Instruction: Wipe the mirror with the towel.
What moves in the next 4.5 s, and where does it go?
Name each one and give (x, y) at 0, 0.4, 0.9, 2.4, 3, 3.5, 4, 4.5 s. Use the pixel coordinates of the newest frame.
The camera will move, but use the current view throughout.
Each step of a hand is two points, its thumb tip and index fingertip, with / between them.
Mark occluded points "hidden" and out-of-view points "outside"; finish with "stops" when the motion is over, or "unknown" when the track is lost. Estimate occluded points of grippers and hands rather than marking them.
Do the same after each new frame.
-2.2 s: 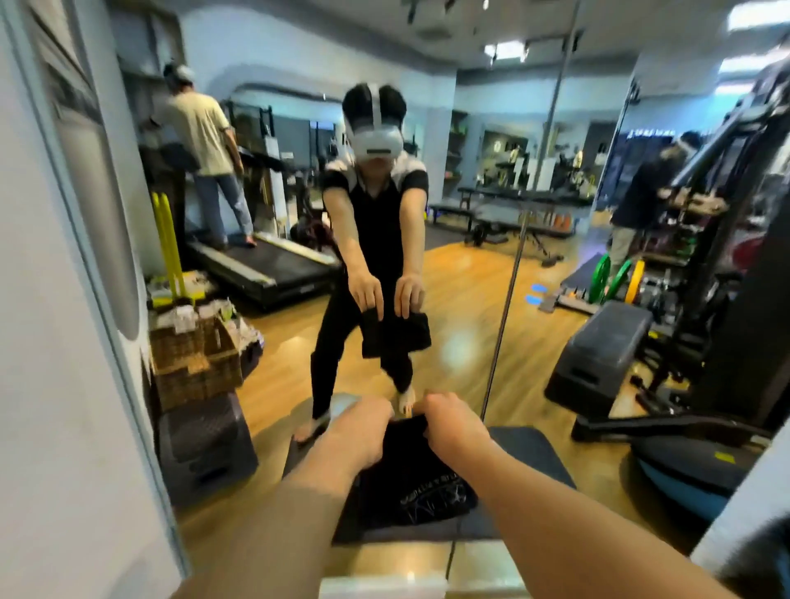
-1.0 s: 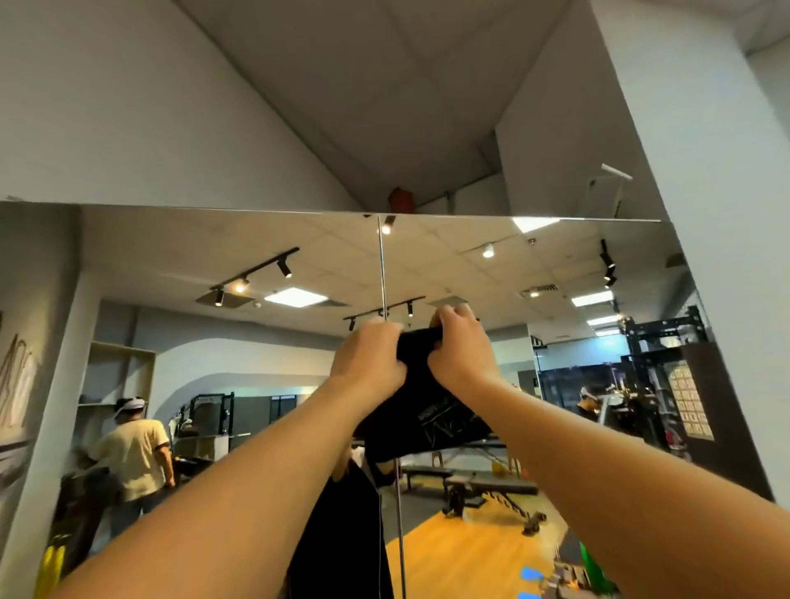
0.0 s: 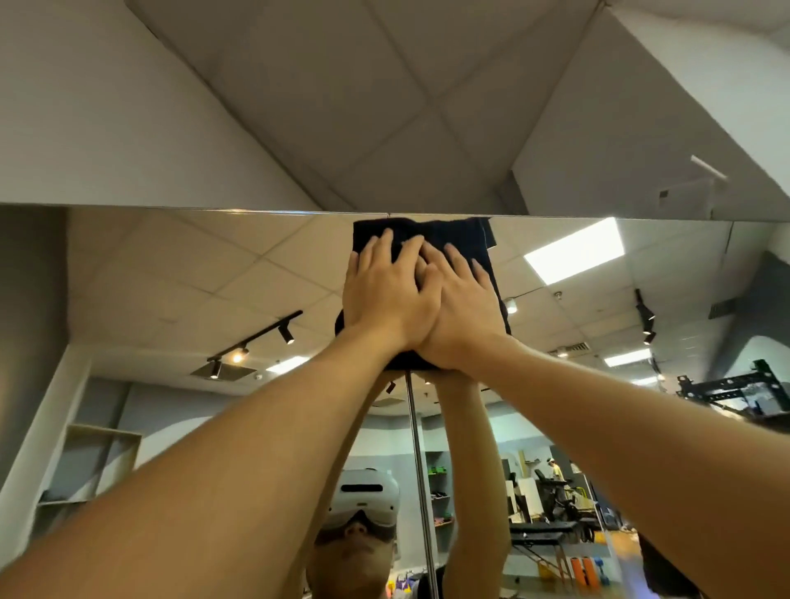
folded black towel: (422, 294) (414, 255) (438, 252) (634, 249) (765, 257) outside outside outside
left hand: (426, 263)/(417, 233) (423, 218)/(413, 205) (467, 215)/(448, 210) (656, 223)/(635, 213) (789, 238)/(758, 226) outside outside outside
right hand: (394, 307)/(409, 240) (392, 263)/(400, 210) (430, 267)/(434, 214) (661, 233)/(638, 221) outside/(765, 234) outside outside outside

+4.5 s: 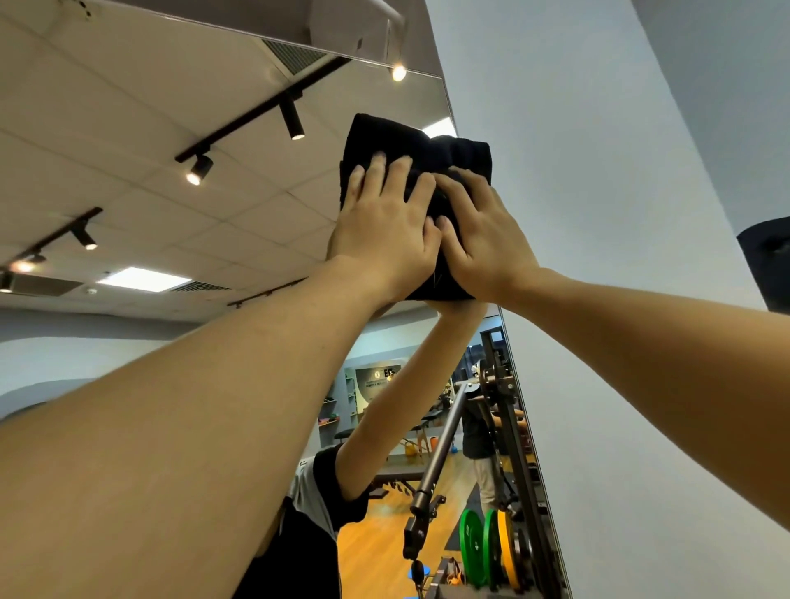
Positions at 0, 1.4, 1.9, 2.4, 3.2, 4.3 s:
folded black towel: (416, 210) outside outside outside outside outside
left hand: (426, 214)/(423, 170) outside outside outside outside outside
right hand: (439, 216)/(437, 175) outside outside outside outside outside

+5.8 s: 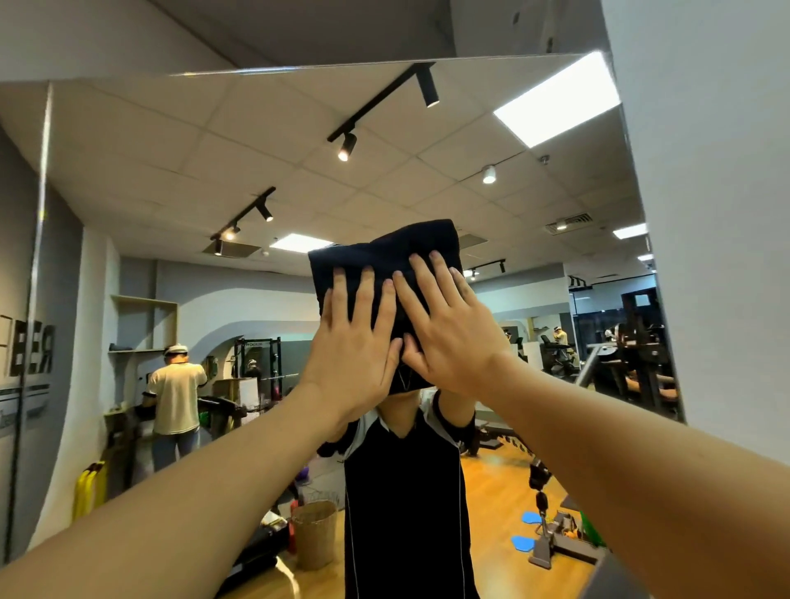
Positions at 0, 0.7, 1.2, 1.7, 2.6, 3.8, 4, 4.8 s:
folded black towel: (391, 309) (521, 314) (588, 320) (616, 338) (605, 378) (293, 404) (218, 417) (75, 452)
left hand: (403, 333)/(386, 279) (538, 339)/(517, 283) (606, 345)/(588, 287) (632, 364)/(614, 308) (591, 416)/(589, 347) (246, 448)/(258, 370) (169, 460)/(181, 382) (18, 504)/(40, 423)
right hand: (406, 331)/(409, 275) (537, 335)/(534, 279) (606, 339)/(606, 284) (632, 359)/(633, 303) (608, 403)/(608, 342) (261, 435)/(284, 363) (182, 450)/(207, 376) (26, 496)/(53, 414)

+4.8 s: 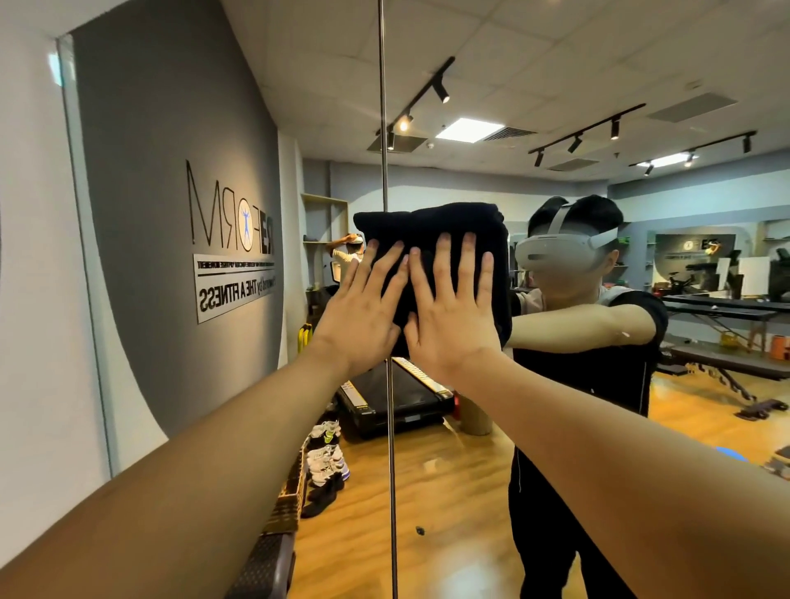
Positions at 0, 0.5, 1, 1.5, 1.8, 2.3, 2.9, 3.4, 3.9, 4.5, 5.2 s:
folded black towel: (434, 282) (428, 333) (478, 342) (633, 359) outside outside outside outside outside outside (740, 481)
left hand: (394, 318)/(404, 255) (393, 376)/(399, 308) (473, 392)/(460, 315) (633, 425)/(619, 336) outside outside outside outside outside outside (682, 541)/(687, 440)
right hand: (410, 310)/(422, 245) (411, 366)/(421, 301) (482, 376)/(485, 308) (653, 405)/(654, 328) outside outside outside outside outside outside (686, 519)/(719, 438)

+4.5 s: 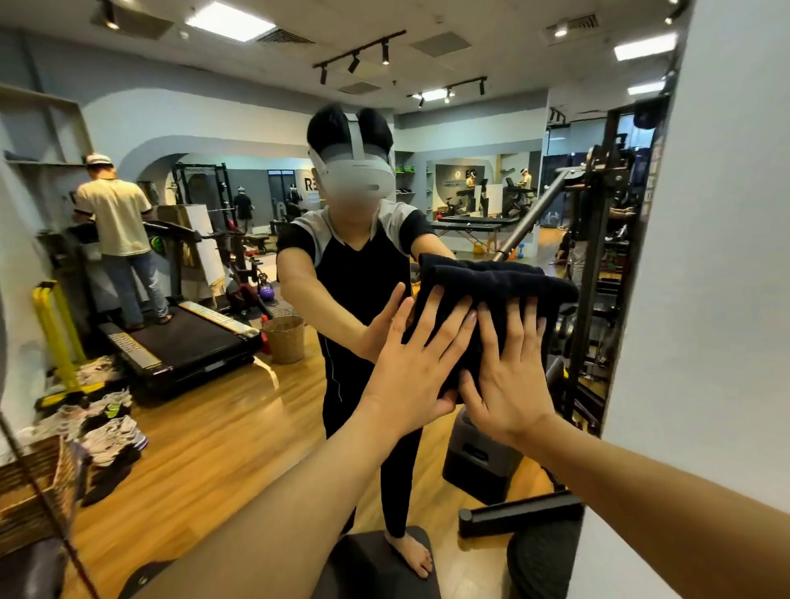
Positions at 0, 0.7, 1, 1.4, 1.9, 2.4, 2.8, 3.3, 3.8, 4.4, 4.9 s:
folded black towel: (488, 330) (312, 343) (220, 356) (104, 367) (39, 398) (48, 430) (91, 478) (126, 501) (132, 498) (132, 476) (132, 481)
left hand: (455, 384)/(463, 305) (279, 402)/(271, 320) (195, 419)/(174, 333) (79, 430)/(50, 342) (17, 464)/outside (21, 499)/(14, 423) (85, 530)/(71, 457) (113, 555)/(96, 496) (123, 549)/(105, 501) (96, 495)/(56, 448) (102, 498)/(68, 461)
right hand: (462, 366)/(487, 303) (282, 384)/(302, 314) (191, 402)/(207, 324) (67, 416)/(85, 333) (5, 450)/(13, 373) (58, 475)/(41, 411) (111, 507)/(97, 447) (126, 550)/(120, 494) (130, 554)/(118, 504) (102, 507)/(77, 445) (99, 519)/(72, 465)

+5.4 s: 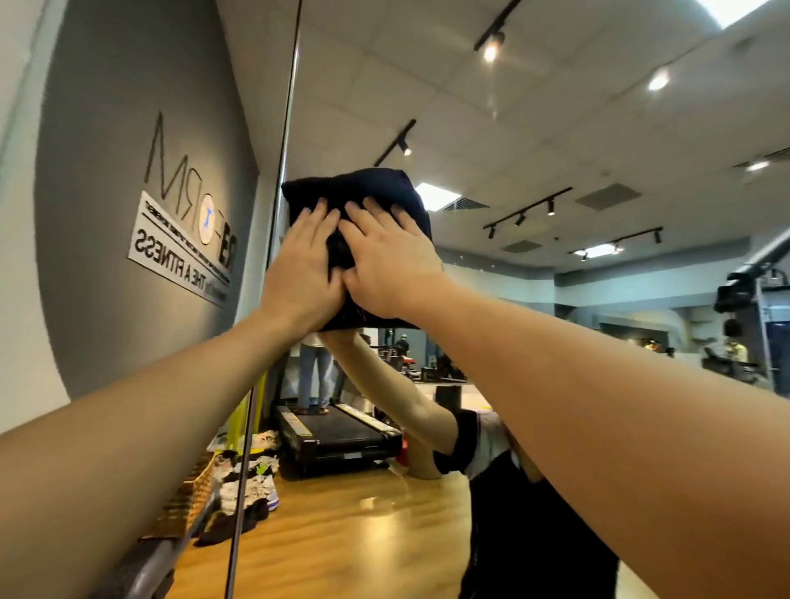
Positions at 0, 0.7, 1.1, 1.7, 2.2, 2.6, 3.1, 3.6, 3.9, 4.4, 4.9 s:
folded black towel: (360, 251) (555, 215) (391, 187) (594, 160) (484, 221) (576, 249) (780, 234) outside outside outside outside
left hand: (333, 264)/(333, 208) (545, 209)/(539, 148) (358, 208)/(357, 163) (549, 150)/(549, 102) (455, 232)/(446, 190) (588, 271)/(541, 213) outside/(751, 189) outside outside outside outside
right hand: (342, 257)/(338, 206) (564, 213)/(556, 152) (380, 207)/(372, 156) (585, 171)/(569, 109) (474, 233)/(458, 188) (584, 268)/(556, 216) outside/(779, 198) outside outside outside outside

